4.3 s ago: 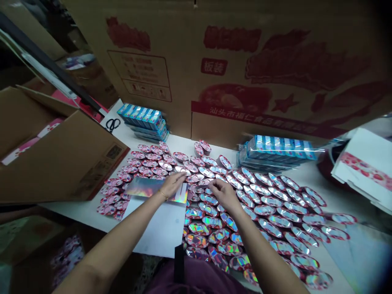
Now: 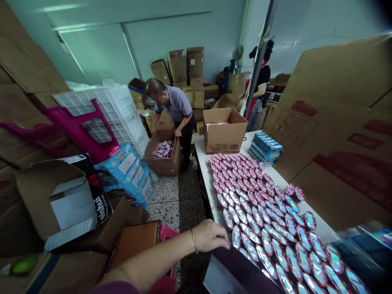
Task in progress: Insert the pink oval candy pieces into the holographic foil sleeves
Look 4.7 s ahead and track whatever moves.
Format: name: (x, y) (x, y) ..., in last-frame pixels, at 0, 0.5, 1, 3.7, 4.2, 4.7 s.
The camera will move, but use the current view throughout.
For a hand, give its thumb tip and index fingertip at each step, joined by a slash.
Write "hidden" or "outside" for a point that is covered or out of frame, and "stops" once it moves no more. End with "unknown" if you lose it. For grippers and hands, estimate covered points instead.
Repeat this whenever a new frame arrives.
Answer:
holographic sticker sheet with white backing: (236, 275) (222, 265) (230, 263) hidden hidden hidden
left hand: (232, 252)/(229, 250) (222, 239)/(222, 241) (225, 221)/(223, 227) unknown

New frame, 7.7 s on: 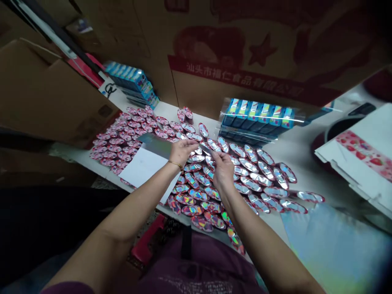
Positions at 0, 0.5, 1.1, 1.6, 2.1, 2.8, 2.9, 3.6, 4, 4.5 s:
holographic sticker sheet with white backing: (151, 167) (151, 167) (151, 167) (151, 167) (151, 167) (151, 167) (151, 167) (150, 167) (146, 165) (141, 160)
holographic sticker strip: (206, 149) (151, 173) (128, 138) (183, 115) (189, 115) stops
left hand: (200, 145)/(196, 143) (130, 170)/(133, 171) (102, 133)/(108, 134) (173, 105)/(173, 107) (183, 107)/(184, 108) (179, 105)/(178, 97) (175, 112)/(176, 109) (166, 145)/(167, 143) stops
right hand: (215, 152)/(215, 154) (147, 175)/(153, 176) (114, 138)/(120, 141) (179, 112)/(181, 116) (189, 113)/(188, 115) (190, 114)/(191, 113) (189, 115)/(192, 114) (171, 147)/(172, 143) (170, 148)/(170, 148) (171, 149)/(169, 144)

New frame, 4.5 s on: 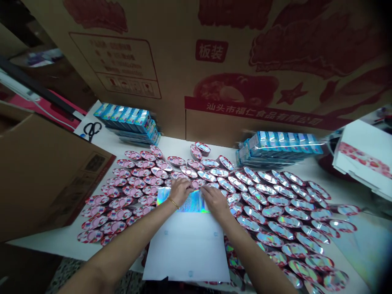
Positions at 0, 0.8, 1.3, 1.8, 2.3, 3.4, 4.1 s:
holographic sticker sheet with white backing: (187, 233) (185, 219) (185, 219) (185, 219) (185, 219) (186, 235) (183, 233)
holographic sticker strip: hidden (200, 178) (196, 153) stops
left hand: (194, 190)/(193, 190) (186, 171)/(193, 174) (191, 149)/(191, 143) (193, 146)/(196, 139) (188, 143)/(185, 136) (190, 193)/(188, 189) unknown
right hand: (204, 196)/(200, 190) (208, 174)/(209, 177) (204, 154)/(203, 156) (203, 154)/(200, 153) (204, 151)/(204, 152) (197, 199)/(193, 196) (202, 167)/(202, 168)

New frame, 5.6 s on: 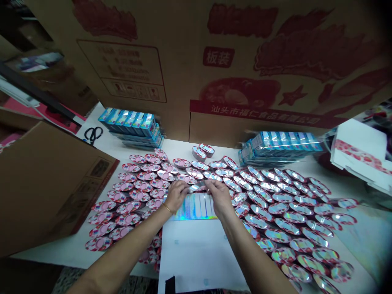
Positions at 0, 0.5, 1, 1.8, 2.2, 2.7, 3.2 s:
holographic sticker sheet with white backing: (197, 240) (190, 238) (190, 238) (198, 243) (191, 235) stops
holographic sticker strip: (197, 188) (195, 173) (195, 173) hidden hidden hidden hidden
holographic sticker strip: hidden hidden hidden (189, 205) (182, 173) (175, 171) (180, 163)
left hand: (188, 187)/(191, 189) (189, 171)/(188, 172) (187, 169)/(186, 167) (184, 196)/(182, 196) (176, 171)/(177, 170) (168, 157)/(172, 162) (175, 160)/(174, 153)
right hand: (207, 182)/(205, 185) (204, 175)/(203, 175) (204, 175)/(204, 174) (195, 202)/(194, 204) (189, 169)/(192, 171) (185, 164)/(188, 165) (188, 164)/(187, 165)

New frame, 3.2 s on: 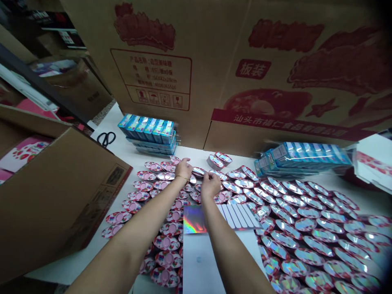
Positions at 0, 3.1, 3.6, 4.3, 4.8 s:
holographic sticker sheet with white backing: (213, 250) (213, 250) (213, 250) (213, 250) (241, 258)
left hand: (193, 168)/(191, 161) outside unknown

